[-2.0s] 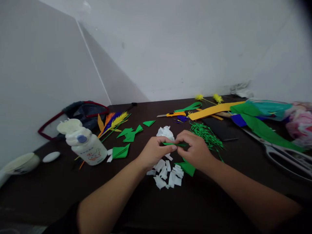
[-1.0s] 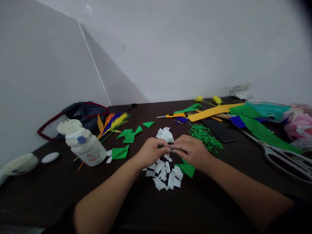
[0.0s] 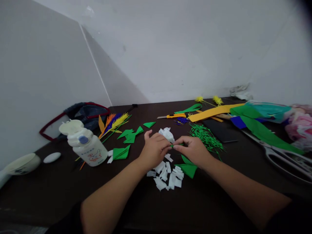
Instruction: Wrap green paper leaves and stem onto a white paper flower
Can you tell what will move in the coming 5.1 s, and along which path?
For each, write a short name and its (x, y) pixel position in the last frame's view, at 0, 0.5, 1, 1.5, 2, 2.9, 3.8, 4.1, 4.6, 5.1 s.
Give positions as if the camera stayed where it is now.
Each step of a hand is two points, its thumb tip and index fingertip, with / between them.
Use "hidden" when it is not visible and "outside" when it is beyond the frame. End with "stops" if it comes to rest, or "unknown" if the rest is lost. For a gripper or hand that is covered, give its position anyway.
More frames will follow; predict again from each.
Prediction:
green crepe paper piece: (172, 146) (171, 148) (173, 148) (172, 150) (169, 155) (172, 149) (170, 152) (168, 153) (171, 148) (168, 155)
left hand: (171, 148)/(172, 148) (172, 150)/(172, 152) (173, 151)/(174, 150) (173, 152)/(175, 153) (174, 153)/(173, 157) (173, 149)/(172, 154) (171, 150)/(171, 154) (172, 151)/(169, 153) (172, 154)/(167, 152) (172, 148)/(171, 153)

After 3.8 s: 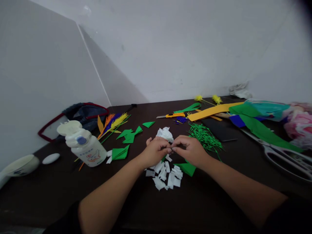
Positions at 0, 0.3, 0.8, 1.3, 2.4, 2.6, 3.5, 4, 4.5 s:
green crepe paper piece: (168, 151) (167, 153) (169, 148) (167, 155) (169, 148) (170, 147) (169, 154) (175, 150) (174, 151)
left hand: (170, 150)/(170, 154) (170, 151)/(168, 152) (171, 153)/(166, 151) (171, 147)/(170, 153) (170, 150)/(168, 150) (171, 150)/(168, 150) (175, 147)/(173, 152) (179, 152)/(176, 158) (179, 150)/(179, 156)
right hand: (176, 148)/(172, 149) (174, 148)/(169, 148) (173, 148)/(171, 148) (174, 147)/(172, 148) (172, 148)/(171, 148) (173, 146)/(174, 148) (175, 145)/(171, 145) (174, 143)/(180, 146) (173, 143)/(179, 148)

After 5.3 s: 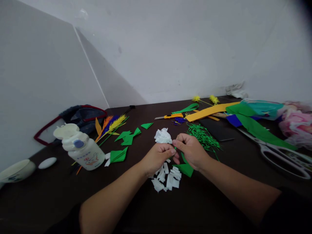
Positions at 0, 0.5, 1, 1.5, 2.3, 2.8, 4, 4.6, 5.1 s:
left hand: (177, 150)/(179, 158) (177, 150)/(180, 158) (176, 150)/(179, 159) (177, 149)/(176, 150) (177, 151)/(175, 156) (177, 155)/(170, 156) (176, 149)/(173, 153) (176, 151)/(174, 154) (175, 152)/(171, 154)
right hand: (172, 143)/(180, 147) (173, 141)/(177, 147) (174, 141)/(180, 146) (175, 138)/(184, 145) (174, 139)/(176, 142) (178, 134)/(185, 140) (174, 139)/(176, 143) (174, 138)/(184, 144) (173, 139)/(182, 145)

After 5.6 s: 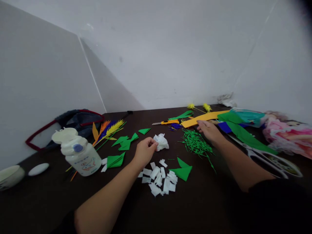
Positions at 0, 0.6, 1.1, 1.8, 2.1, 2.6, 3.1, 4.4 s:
green paper triangle: (182, 163) (182, 163) (182, 163) (183, 162) (182, 159) (177, 148) (174, 148) (161, 144)
small white paper scrap: (163, 163) (163, 163) (163, 163) (163, 163) (163, 163) (163, 163) (163, 163) (167, 157)
left hand: (157, 143)/(156, 146) (154, 142)/(154, 145) (155, 145)/(156, 147) (158, 146)/(159, 149) (161, 146)/(160, 148) (180, 171)/(184, 167) (174, 151)/(171, 154) (162, 144)/(158, 146)
right hand: (199, 122)/(195, 125) (163, 145)/(164, 146) (172, 150)/(173, 151) (183, 159)/(178, 158) (183, 155)/(181, 156) (181, 143)/(178, 137) (178, 141)/(176, 134) (168, 153)/(167, 154)

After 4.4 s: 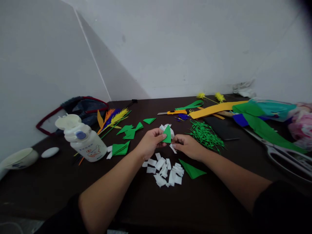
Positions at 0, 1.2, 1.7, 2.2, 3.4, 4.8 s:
green paper triangle: (167, 135) (167, 139) (167, 137) (171, 139) (172, 142) (169, 140)
small white paper scrap: (173, 149) (176, 145) (174, 146) (177, 147) (169, 155) (169, 155)
left hand: (168, 135)/(164, 137) (168, 137)/(165, 139) (169, 137)/(165, 138) (170, 139)/(167, 141) (172, 141)/(171, 144) (170, 138)/(166, 140)
right hand: (174, 145)/(173, 146) (178, 141)/(176, 141) (176, 144)/(174, 142) (176, 142)/(176, 143) (178, 140)/(177, 137) (179, 138)/(177, 138)

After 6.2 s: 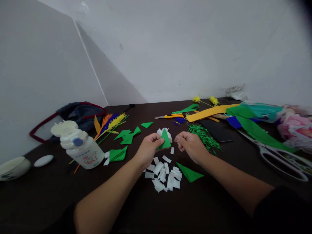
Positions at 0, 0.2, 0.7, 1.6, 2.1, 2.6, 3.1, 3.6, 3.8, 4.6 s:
left hand: (166, 139)/(161, 142) (165, 139)/(161, 142) (165, 139)/(161, 142) (166, 140)/(163, 143) (172, 143)/(167, 144) (174, 146)/(170, 142) (172, 142)/(168, 140) (172, 142)/(170, 145) (172, 144)/(173, 144) (172, 145)/(172, 149)
right hand: (177, 137)/(175, 142) (175, 141)/(172, 139) (179, 134)/(183, 143) (171, 146)/(182, 150) (170, 148)/(181, 149) (171, 151)/(178, 149) (174, 145)/(174, 142) (173, 144)/(175, 144) (175, 142)/(176, 143) (174, 145)/(177, 143)

